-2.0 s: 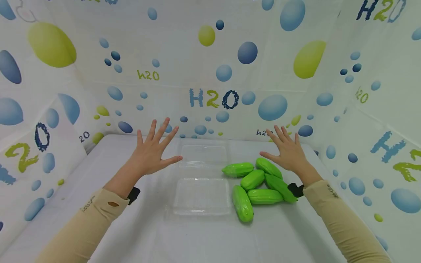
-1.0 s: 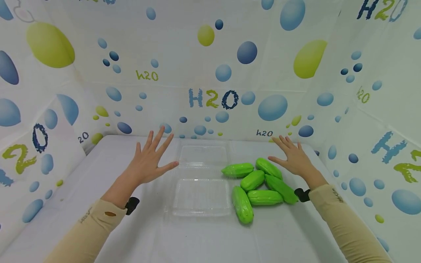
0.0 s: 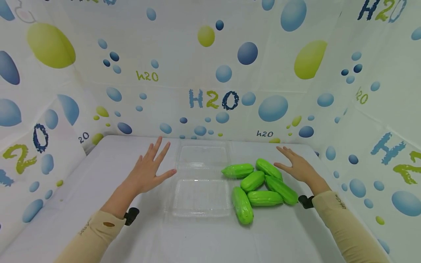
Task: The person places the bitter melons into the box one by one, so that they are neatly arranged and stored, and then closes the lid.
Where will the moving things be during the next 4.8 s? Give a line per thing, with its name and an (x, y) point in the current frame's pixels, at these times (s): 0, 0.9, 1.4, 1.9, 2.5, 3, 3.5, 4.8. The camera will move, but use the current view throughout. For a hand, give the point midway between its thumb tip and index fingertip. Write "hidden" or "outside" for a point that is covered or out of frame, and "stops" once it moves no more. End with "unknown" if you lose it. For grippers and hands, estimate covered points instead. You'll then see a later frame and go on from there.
right hand: (271, 156) (271, 163) (270, 165) (269, 168) (267, 169) (267, 168) (266, 169) (270, 162)

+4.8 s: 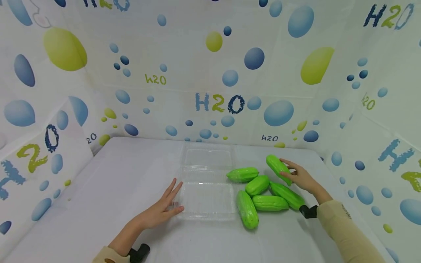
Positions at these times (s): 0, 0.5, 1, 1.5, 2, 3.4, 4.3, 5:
green bitter melon: (280, 169) (277, 166) (271, 164) (263, 163) (256, 163) (235, 166) (221, 174) (214, 182)
right hand: (275, 166) (273, 163) (267, 161) (258, 161) (251, 160) (230, 162) (215, 171) (208, 179)

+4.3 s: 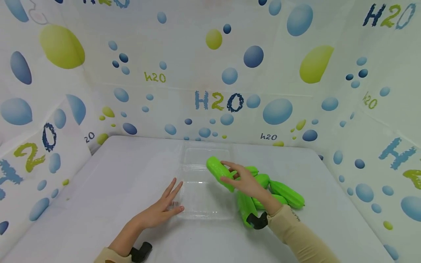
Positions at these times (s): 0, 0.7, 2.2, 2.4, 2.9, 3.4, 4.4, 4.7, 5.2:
green bitter melon: (221, 173) (214, 181) (197, 194) (195, 194) (189, 195) (188, 195) stops
right hand: (215, 170) (208, 178) (190, 190) (187, 189) (183, 191) (183, 191) (183, 186) (186, 182) (193, 177)

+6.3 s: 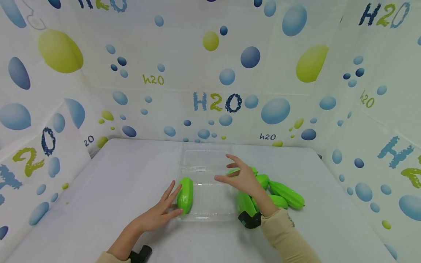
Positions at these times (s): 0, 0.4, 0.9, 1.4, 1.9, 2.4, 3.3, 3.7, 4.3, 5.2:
green bitter melon with pointed tip: (242, 175) (242, 175) (242, 175) (242, 175) (242, 175) (242, 175) (242, 174) (245, 172) (253, 169) (256, 160)
right hand: (216, 165) (227, 161) (236, 158) (241, 157) (242, 160) (240, 167) (241, 172) (243, 171) (252, 167) (255, 159)

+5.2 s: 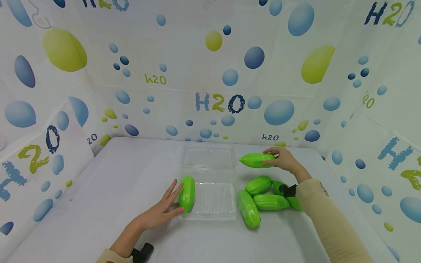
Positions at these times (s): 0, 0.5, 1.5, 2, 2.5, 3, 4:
green bitter melon with pointed tip: (257, 160) (248, 158) (228, 162) (219, 168) (215, 173) (213, 177) (214, 182)
right hand: (257, 159) (248, 157) (228, 160) (219, 166) (215, 172) (212, 174) (214, 181)

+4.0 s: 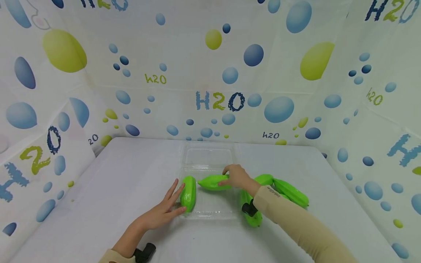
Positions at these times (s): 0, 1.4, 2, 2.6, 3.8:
right hand: (215, 181) (216, 179) (213, 172) (215, 163) (241, 157)

